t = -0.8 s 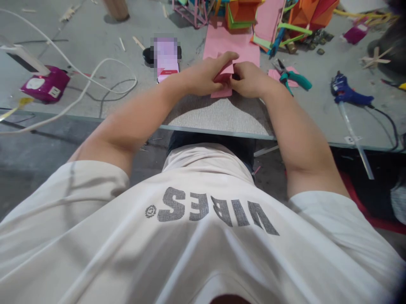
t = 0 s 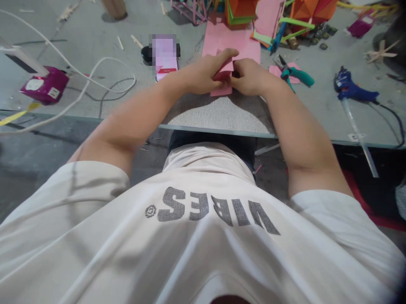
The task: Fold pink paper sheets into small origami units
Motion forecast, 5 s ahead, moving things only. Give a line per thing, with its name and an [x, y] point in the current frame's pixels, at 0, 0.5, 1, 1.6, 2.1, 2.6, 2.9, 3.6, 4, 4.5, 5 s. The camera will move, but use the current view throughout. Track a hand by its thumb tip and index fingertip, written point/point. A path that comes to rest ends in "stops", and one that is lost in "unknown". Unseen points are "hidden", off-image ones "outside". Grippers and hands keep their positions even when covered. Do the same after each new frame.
left hand: [219, 82]/[235, 54] [218, 86]/[235, 54] [219, 87]/[236, 54] [221, 89]/[242, 55] [220, 87]/[236, 55] [222, 88]/[239, 54] [225, 88]/[240, 56] [222, 91]/[238, 55] [214, 87]/[235, 54] [218, 88]/[236, 54] [214, 88]/[234, 54]
right hand: [215, 84]/[231, 81] [225, 84]/[233, 80] [227, 81]/[234, 79] [224, 81]/[234, 79] [225, 82]/[234, 80] [226, 81]/[233, 81] [224, 83]/[233, 80] [229, 80]/[234, 78] stops

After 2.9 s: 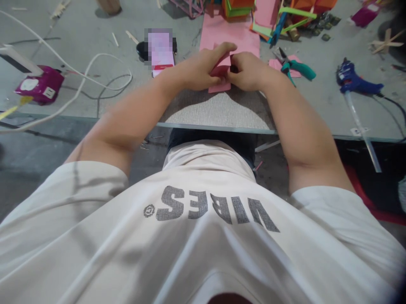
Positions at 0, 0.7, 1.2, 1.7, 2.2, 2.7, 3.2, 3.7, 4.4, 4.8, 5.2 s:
left hand: [223, 84]/[238, 49] [221, 86]/[237, 49] [212, 82]/[233, 48] [217, 83]/[234, 48] [213, 84]/[233, 48] [214, 85]/[234, 48] [212, 85]/[233, 48] [212, 85]/[233, 48] [214, 86]/[238, 47] stops

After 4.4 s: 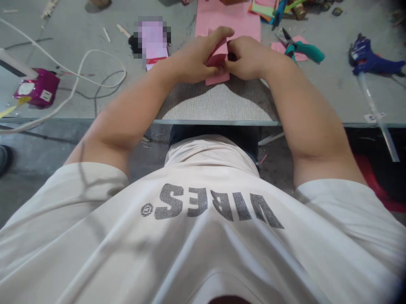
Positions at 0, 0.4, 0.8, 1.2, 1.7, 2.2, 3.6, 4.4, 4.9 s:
left hand: [212, 78]/[237, 32] [213, 78]/[233, 34] [214, 76]/[231, 34] [218, 71]/[231, 34] [215, 72]/[233, 35] [215, 75]/[239, 40] [221, 72]/[245, 39] [217, 74]/[239, 42] [217, 74]/[242, 41]
right hand: [228, 67]/[231, 64] [226, 66]/[231, 64] [225, 65]/[230, 63] [219, 68]/[229, 64] [214, 58]/[230, 64] [216, 61]/[229, 61] [211, 62]/[233, 61] [208, 57]/[229, 61] [210, 50]/[223, 56]

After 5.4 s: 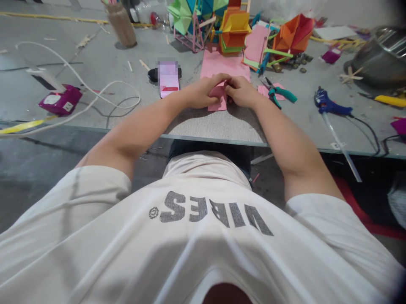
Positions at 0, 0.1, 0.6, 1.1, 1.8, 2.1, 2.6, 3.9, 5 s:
left hand: [215, 103]/[236, 82] [215, 103]/[235, 82] [215, 103]/[234, 82] [220, 103]/[236, 81] [219, 104]/[234, 82] [217, 105]/[232, 81] [219, 105]/[231, 81] [226, 106]/[234, 87] [224, 108]/[235, 81]
right hand: [216, 87]/[222, 92] [216, 87]/[223, 93] [216, 86]/[223, 93] [212, 91]/[224, 93] [214, 94]/[226, 94] [214, 97]/[226, 94] [212, 98]/[225, 93] [222, 97]/[227, 94] [216, 98]/[226, 95]

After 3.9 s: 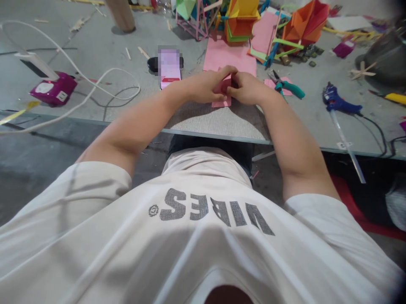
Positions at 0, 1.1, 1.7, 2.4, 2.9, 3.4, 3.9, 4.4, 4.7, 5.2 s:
left hand: [230, 100]/[239, 80] [228, 102]/[240, 74] [230, 100]/[238, 84] [231, 100]/[240, 82] [230, 101]/[238, 82] [228, 102]/[239, 71] [226, 101]/[242, 79] [229, 101]/[243, 75] stops
right hand: [226, 91]/[231, 88] [219, 92]/[230, 89] [216, 92]/[227, 89] [221, 94]/[228, 90] [217, 92]/[229, 89] [216, 91]/[229, 89] [222, 92]/[228, 89] [224, 93]/[230, 89] [222, 93]/[229, 89] [219, 93]/[227, 90]

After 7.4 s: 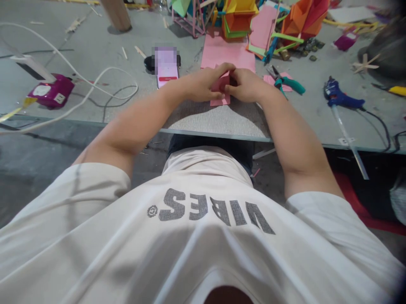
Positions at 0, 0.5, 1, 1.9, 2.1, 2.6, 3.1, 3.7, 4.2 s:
left hand: [225, 97]/[238, 74] [222, 108]/[233, 95] [221, 108]/[234, 94] [226, 99]/[237, 75] [223, 101]/[237, 79] [226, 99]/[237, 78] [226, 101]/[231, 96] [226, 97]/[233, 89] [221, 111]/[228, 102]

